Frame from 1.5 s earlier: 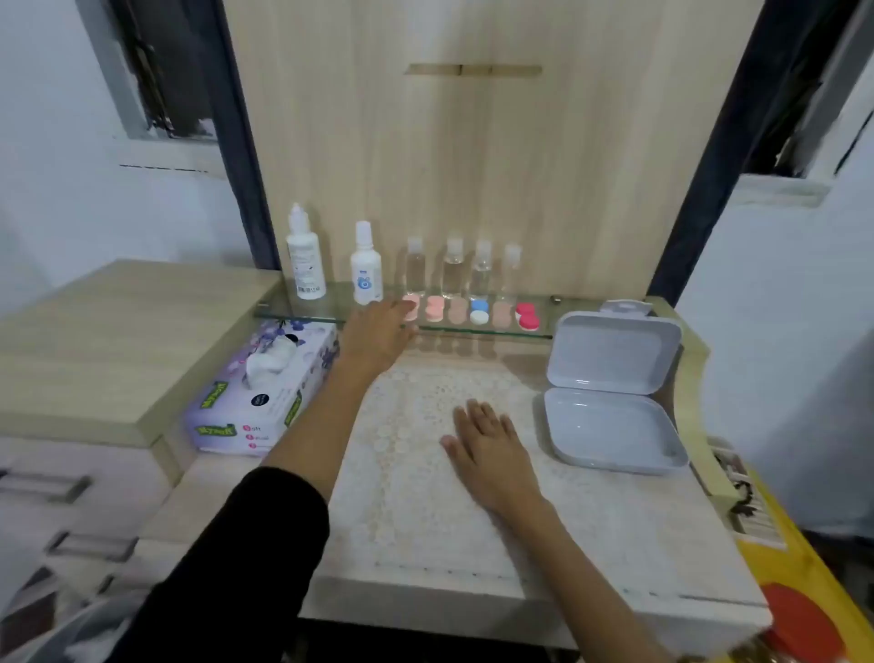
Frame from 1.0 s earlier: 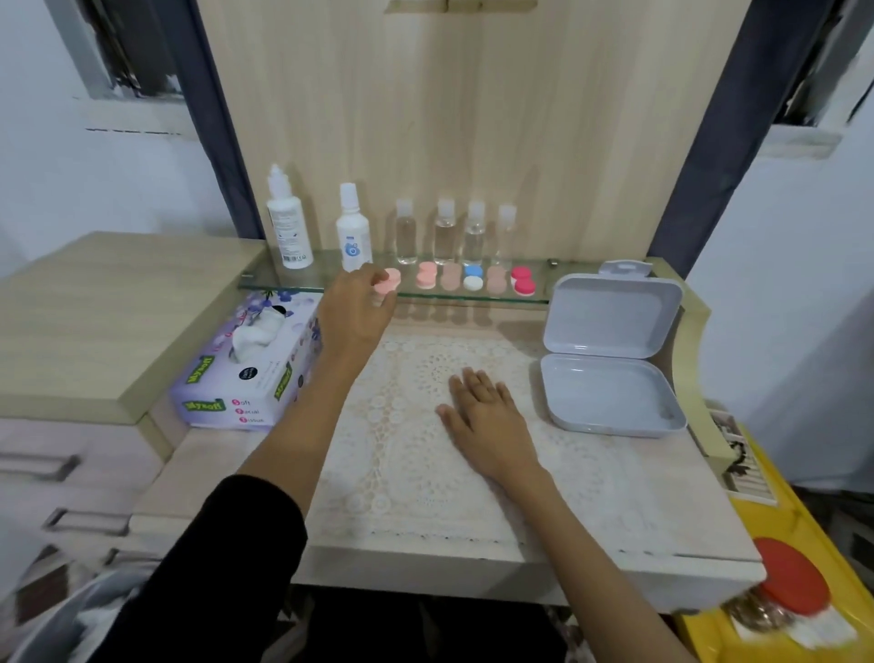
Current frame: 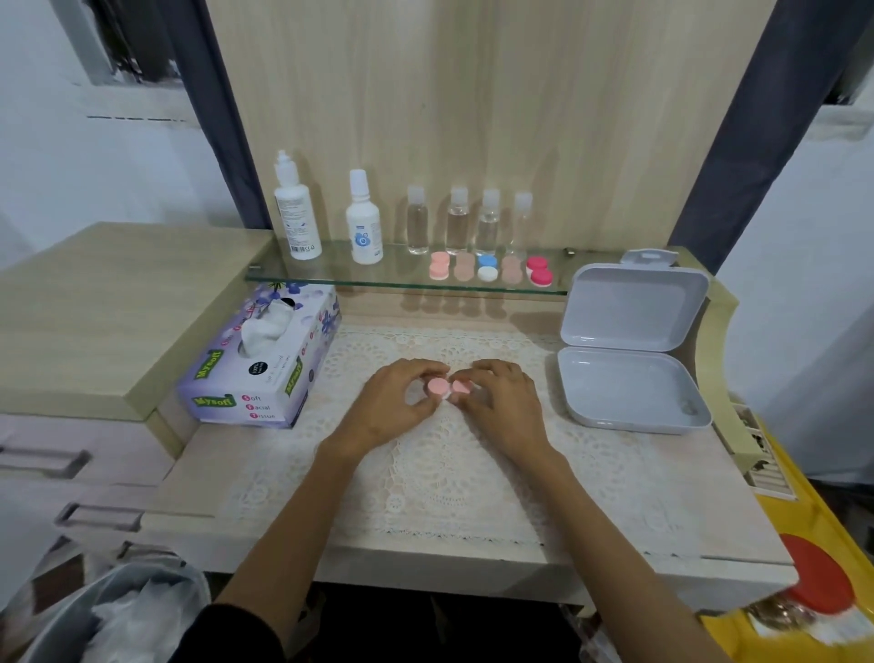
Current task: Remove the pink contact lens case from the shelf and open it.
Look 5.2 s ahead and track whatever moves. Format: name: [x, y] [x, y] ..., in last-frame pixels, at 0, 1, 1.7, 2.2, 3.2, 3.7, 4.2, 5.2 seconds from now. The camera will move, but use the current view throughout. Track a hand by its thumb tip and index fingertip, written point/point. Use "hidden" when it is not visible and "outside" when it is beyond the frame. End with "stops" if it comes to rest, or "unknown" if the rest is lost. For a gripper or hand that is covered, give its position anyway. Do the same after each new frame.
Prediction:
pink lens case cap: [460, 387] [459, 387] [461, 387] [461, 387] [462, 387] [461, 387] [463, 387] [479, 374]
right hand: [452, 389]/[453, 371] [452, 391]/[452, 373] [453, 392]/[453, 375] [453, 392]/[454, 372] [447, 391]/[465, 366] [454, 392]/[457, 378] [449, 392]/[460, 372] [480, 380]/[476, 351]

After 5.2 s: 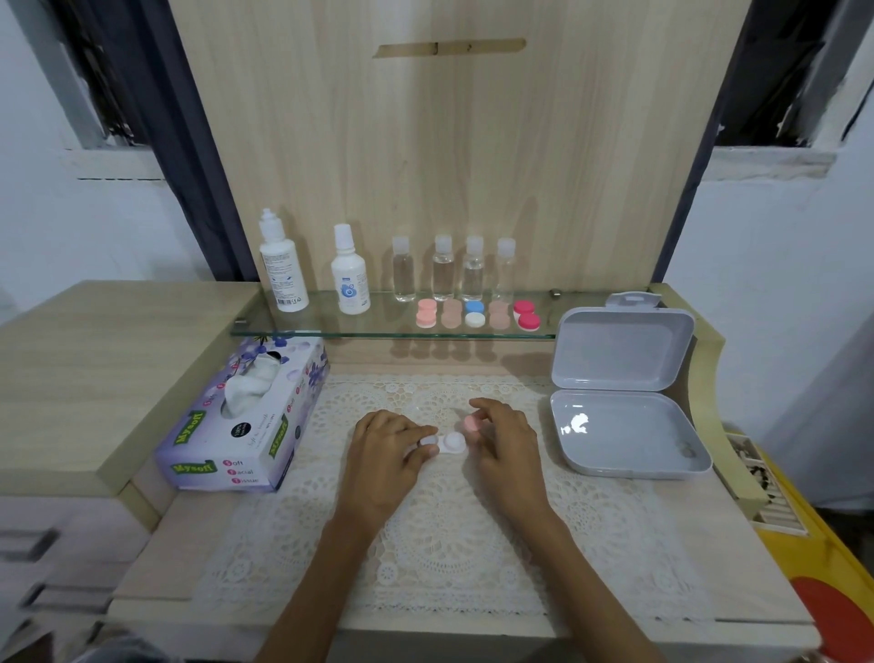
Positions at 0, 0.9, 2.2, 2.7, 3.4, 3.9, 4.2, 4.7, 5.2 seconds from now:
white contact lens case base: [441, 443] [441, 439] [578, 402] [598, 416] [608, 424] [604, 422] [577, 400] [460, 455] [445, 456]
left hand: [436, 441]/[435, 427] [435, 443]/[426, 405] [424, 453]/[399, 401] [425, 453]/[401, 400] [425, 453]/[402, 402] [425, 450]/[402, 403] [424, 451]/[402, 403] [424, 452]/[402, 400] [431, 459]/[433, 439]
right hand: [472, 430]/[467, 400] [449, 443]/[452, 426] [583, 410]/[595, 401] [601, 429]/[605, 411] [612, 434]/[600, 419] [607, 431]/[601, 418] [583, 409]/[592, 398] [473, 452]/[471, 447] [457, 450]/[453, 441]

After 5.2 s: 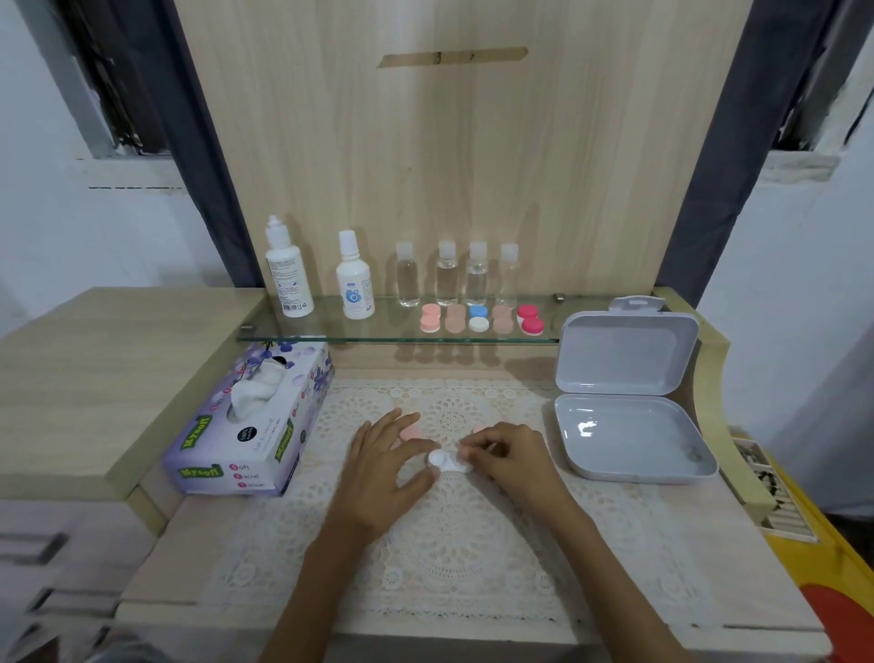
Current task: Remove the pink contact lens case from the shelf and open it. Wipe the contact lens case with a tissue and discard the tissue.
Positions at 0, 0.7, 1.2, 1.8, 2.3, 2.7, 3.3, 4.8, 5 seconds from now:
white tissue: [257, 388] [257, 388] [265, 380] [276, 331] [416, 434] [431, 437] [443, 449] [419, 448] [418, 449]
left hand: [435, 464]/[437, 443] [351, 393]/[366, 381] [257, 386]/[239, 376] [250, 321]/[249, 317] [419, 436]/[427, 433] [434, 465]/[445, 459] [435, 457]/[446, 424] [439, 467]/[437, 431] [447, 467]/[441, 434]

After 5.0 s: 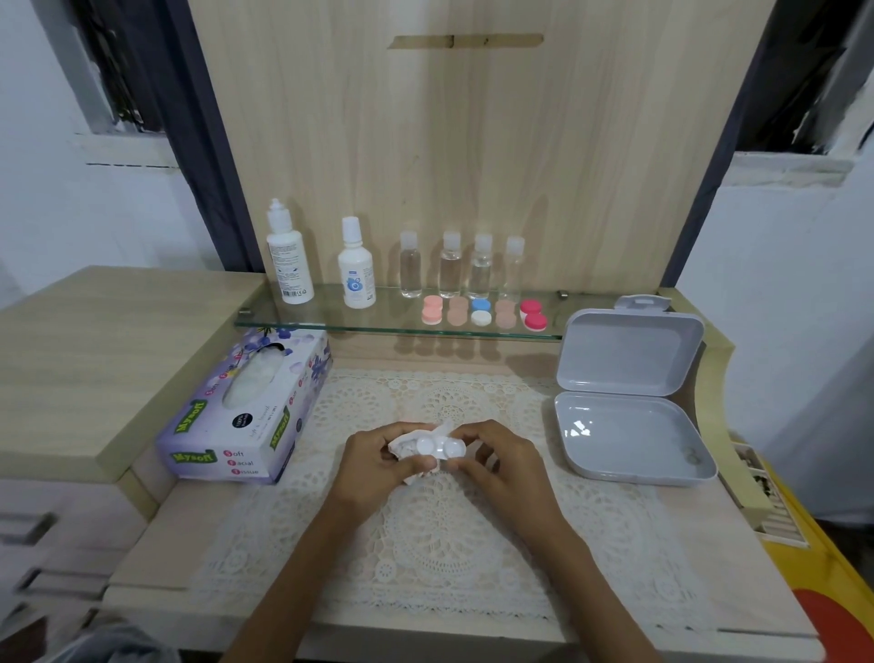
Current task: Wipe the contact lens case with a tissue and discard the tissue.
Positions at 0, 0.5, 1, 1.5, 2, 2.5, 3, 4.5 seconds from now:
white contact lens case base: [441, 447] [440, 445] [439, 451] [441, 463] stops
white tissue: [417, 442] [410, 441] [396, 421] [436, 422] [463, 423] [447, 450] [454, 448] [454, 438]
left hand: [445, 461]/[440, 427] [432, 455]/[424, 431] [403, 427]/[401, 414] [422, 452]/[444, 432] [440, 456]/[441, 416] [447, 467]/[441, 450] [450, 465]/[447, 450] [448, 467]/[448, 450]
right hand: [447, 456]/[449, 439] [442, 457]/[450, 445] [446, 461]/[449, 448] [443, 456]/[450, 423] [480, 438]/[483, 443] [460, 460]/[453, 457] [456, 471]/[460, 472] [442, 469]/[452, 455]

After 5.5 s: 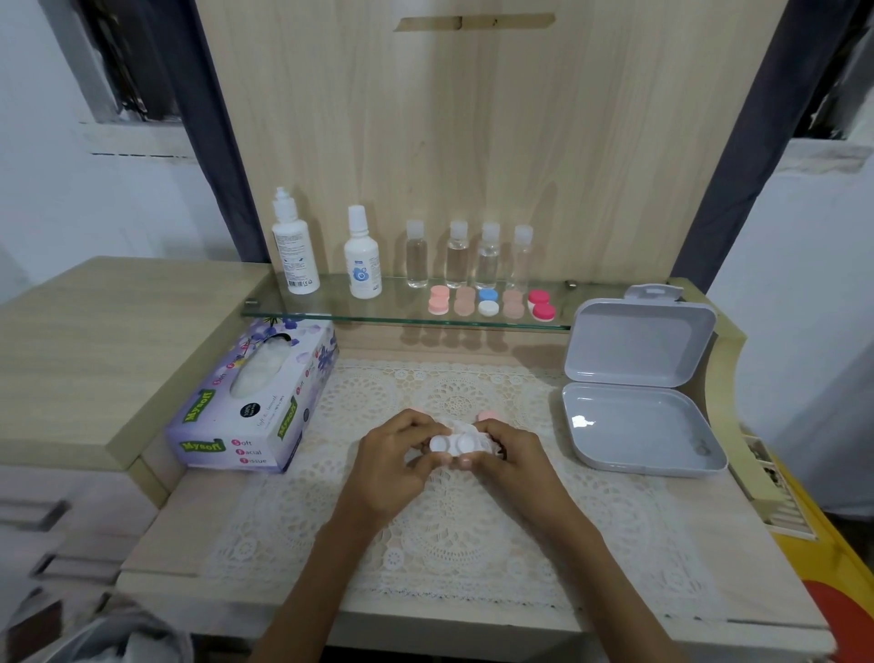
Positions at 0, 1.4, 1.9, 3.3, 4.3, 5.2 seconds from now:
white tissue: [471, 436] [463, 439] [464, 441] [466, 441] [406, 423] outside
left hand: [449, 457]/[449, 431] [451, 456]/[451, 438] [454, 456]/[453, 440] [452, 456]/[454, 439] [375, 457]/[379, 439] outside
right hand: [456, 456]/[457, 446] [460, 455]/[460, 450] [464, 452]/[468, 449] [466, 452]/[470, 449] [410, 430]/[411, 425] outside

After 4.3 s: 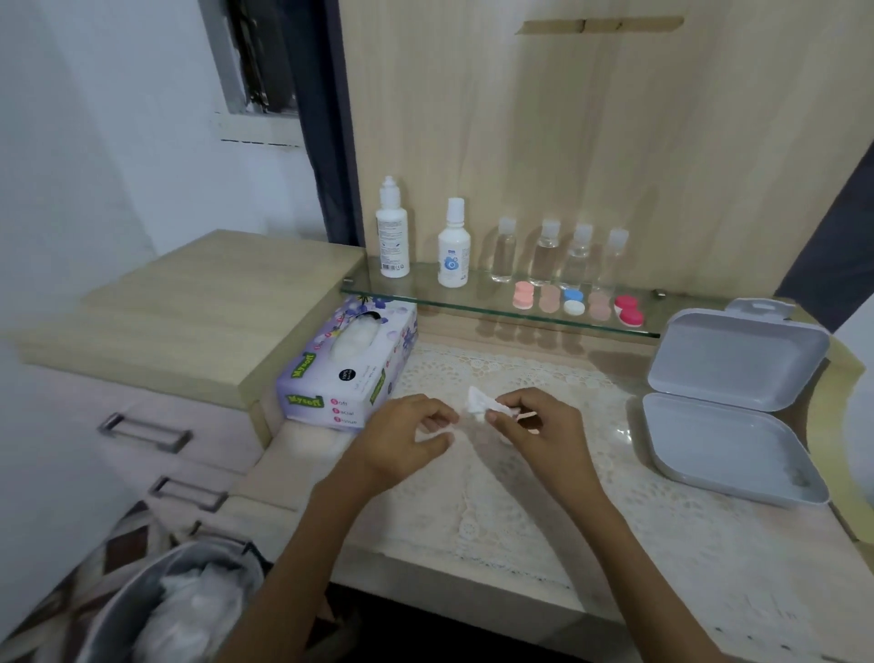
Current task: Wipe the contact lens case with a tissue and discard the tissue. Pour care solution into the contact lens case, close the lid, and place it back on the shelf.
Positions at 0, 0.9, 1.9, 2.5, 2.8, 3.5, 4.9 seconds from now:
white tissue: [488, 405] [129, 567] [124, 619] hidden hidden hidden hidden
left hand: [451, 434]/[456, 419] [93, 596]/[113, 579] [107, 592]/[126, 569] [290, 462]/[306, 456] [427, 440]/[441, 433] [522, 440]/[523, 426] [475, 253]/[442, 238]
right hand: [489, 413]/[491, 408] [144, 566]/[148, 567] [152, 583]/[140, 572] [318, 471]/[303, 462] [443, 451]/[431, 440] [530, 444]/[525, 438] [549, 437]/[545, 425]

